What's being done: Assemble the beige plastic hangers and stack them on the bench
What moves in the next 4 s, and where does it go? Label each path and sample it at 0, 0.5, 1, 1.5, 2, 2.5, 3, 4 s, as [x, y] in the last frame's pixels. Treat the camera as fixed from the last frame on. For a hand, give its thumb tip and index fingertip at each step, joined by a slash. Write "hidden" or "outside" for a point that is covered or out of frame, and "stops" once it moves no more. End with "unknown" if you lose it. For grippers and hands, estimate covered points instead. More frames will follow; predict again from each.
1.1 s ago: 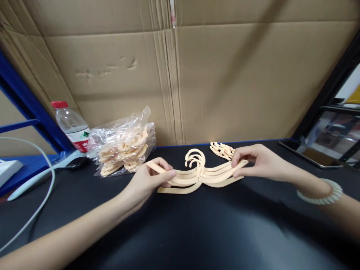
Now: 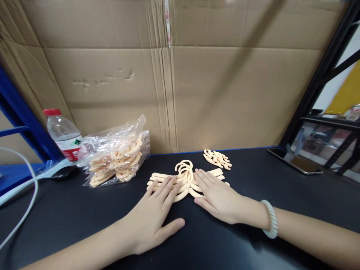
beige plastic hanger: [188, 188] [181, 170] [195, 166] [192, 164] [192, 172] [192, 172] [192, 172] [188, 165]
beige plastic hanger: [188, 182] hidden hidden hidden [192, 168] stops
beige plastic hanger: [188, 178] hidden hidden hidden [192, 164] stops
left hand: [183, 218]/[183, 184] [181, 190]/[175, 167] [194, 182]/[188, 163] [186, 172]/[186, 164] [174, 186]/[180, 178] [174, 184]/[179, 177] [174, 184]/[179, 177] [171, 177]/[171, 176]
right hand: [195, 199]/[193, 175] [186, 176]/[184, 161] [201, 173]/[195, 159] [198, 172]/[193, 162] [214, 166]/[208, 163] [239, 155]/[238, 157] [228, 160]/[222, 159] [225, 161]/[227, 163]

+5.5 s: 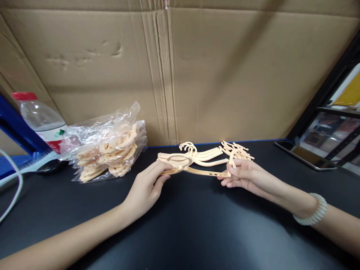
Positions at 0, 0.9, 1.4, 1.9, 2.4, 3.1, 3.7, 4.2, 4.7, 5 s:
beige plastic hanger: [184, 168] [184, 160] [173, 156] [182, 188] [185, 191] stops
beige plastic hanger: [194, 162] [194, 162] [194, 162] [194, 162] [194, 162] [194, 162] [191, 154] [170, 153] [175, 163] [175, 166]
beige hanger end piece: [232, 162] [235, 156] [239, 154] [244, 189] [243, 180] stops
beige hanger end piece: hidden hidden hidden hidden hidden hidden [242, 148] [242, 135] [239, 155] [236, 159]
left hand: [167, 174]/[174, 172] [167, 175]/[175, 171] [161, 173]/[169, 169] [162, 201]/[169, 202] [154, 185]/[162, 183] [169, 168]/[171, 168] [164, 157]/[167, 160] [146, 174]/[150, 171] [148, 180]/[158, 178] [148, 180]/[158, 178]
right hand: [226, 168]/[230, 172] [226, 167]/[229, 171] [243, 153]/[239, 151] [244, 186]/[246, 188] [248, 153]/[248, 157] [237, 152]/[239, 154] [242, 150]/[239, 147] [239, 150]/[239, 150] [230, 167]/[228, 163] [232, 166]/[231, 168]

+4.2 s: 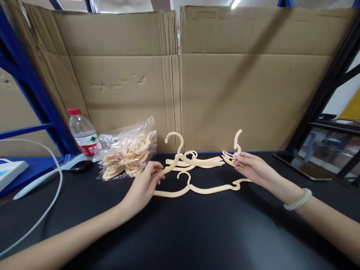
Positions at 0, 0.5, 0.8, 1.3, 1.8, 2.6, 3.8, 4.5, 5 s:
beige plastic hanger: [178, 157] [182, 165] [182, 167] [184, 170] [183, 162] [190, 188] stops
beige hanger end piece: [237, 145] [233, 159] [230, 161] [228, 163] [234, 159] [243, 188] [237, 184] stops
left hand: [160, 172]/[163, 170] [161, 177]/[168, 176] [161, 177]/[168, 176] [162, 178]/[169, 178] [162, 177]/[168, 173] [168, 197]/[165, 205] [166, 191]/[175, 191] stops
right hand: [235, 156]/[235, 157] [226, 169]/[225, 166] [227, 167]/[227, 171] [223, 172]/[227, 176] [226, 168]/[226, 170] [245, 188]/[248, 189] [233, 188]/[229, 184] [242, 158]/[238, 154] [248, 157]/[244, 157]

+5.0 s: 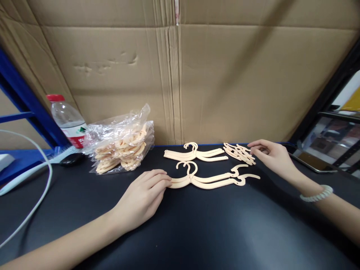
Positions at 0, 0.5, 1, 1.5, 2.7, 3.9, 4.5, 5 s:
beige plastic hanger: [196, 157] [196, 157] [196, 157] [196, 157] [195, 156] [186, 162] [187, 163] [189, 165]
beige hanger end piece: hidden hidden hidden [247, 154] [240, 148] [245, 155] [240, 159] [238, 161]
left hand: [163, 188]/[173, 185] [163, 188]/[173, 186] [164, 188]/[174, 186] [164, 188]/[174, 187] [175, 158]/[176, 160] [163, 172]/[170, 170] stops
right hand: [252, 149]/[248, 148] [254, 151]/[253, 152] [243, 155]/[243, 157] [249, 155]/[250, 158] [232, 156]/[228, 157] [232, 164]/[234, 163] [233, 166]/[233, 168] [231, 168]/[233, 170]

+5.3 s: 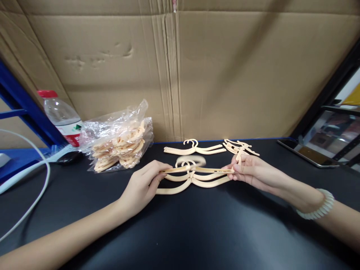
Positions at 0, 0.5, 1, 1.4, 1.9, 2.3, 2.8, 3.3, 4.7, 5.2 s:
beige plastic hanger: [191, 168] [190, 170] [186, 152] [178, 151] [190, 187] [190, 177] stops
beige hanger end piece: [239, 157] [241, 155] [251, 152] [243, 157] [245, 178] [241, 173] [241, 170] hidden [242, 170] [242, 170]
left hand: [162, 172]/[171, 172] [162, 174]/[172, 174] [164, 171]/[170, 168] [161, 172]/[161, 172] [159, 192]/[160, 199] [162, 182]/[163, 187] [163, 180]/[168, 179] [168, 186]/[178, 172] [166, 180]/[176, 173] [165, 182]/[176, 174]
right hand: [233, 165]/[235, 168] [231, 167]/[236, 168] [234, 159]/[234, 160] [247, 157]/[246, 155] [245, 179]/[247, 178] [245, 170]/[245, 172] [240, 163]/[237, 163] [227, 179]/[215, 165] [248, 151]/[248, 153] [246, 152]/[242, 152]

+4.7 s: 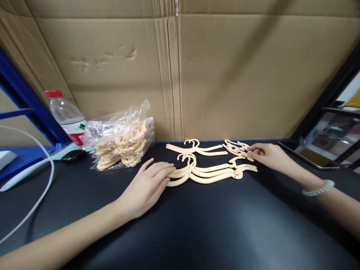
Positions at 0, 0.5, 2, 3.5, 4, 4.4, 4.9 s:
beige plastic hanger: [196, 150] [196, 150] [196, 150] [184, 132] [187, 158] [186, 159] [190, 164]
beige hanger end piece: hidden hidden [252, 137] [266, 146] [240, 146] [236, 154] [234, 154]
left hand: [166, 179]/[176, 171] [166, 180]/[176, 172] [167, 179]/[176, 172] [169, 148]/[172, 146] [167, 174]/[172, 171] stops
right hand: [247, 152]/[248, 153] [245, 153]/[242, 152] [258, 136]/[259, 138] [248, 141]/[249, 140] [234, 155]/[234, 158] [232, 160]/[234, 165] [230, 163]/[233, 167]

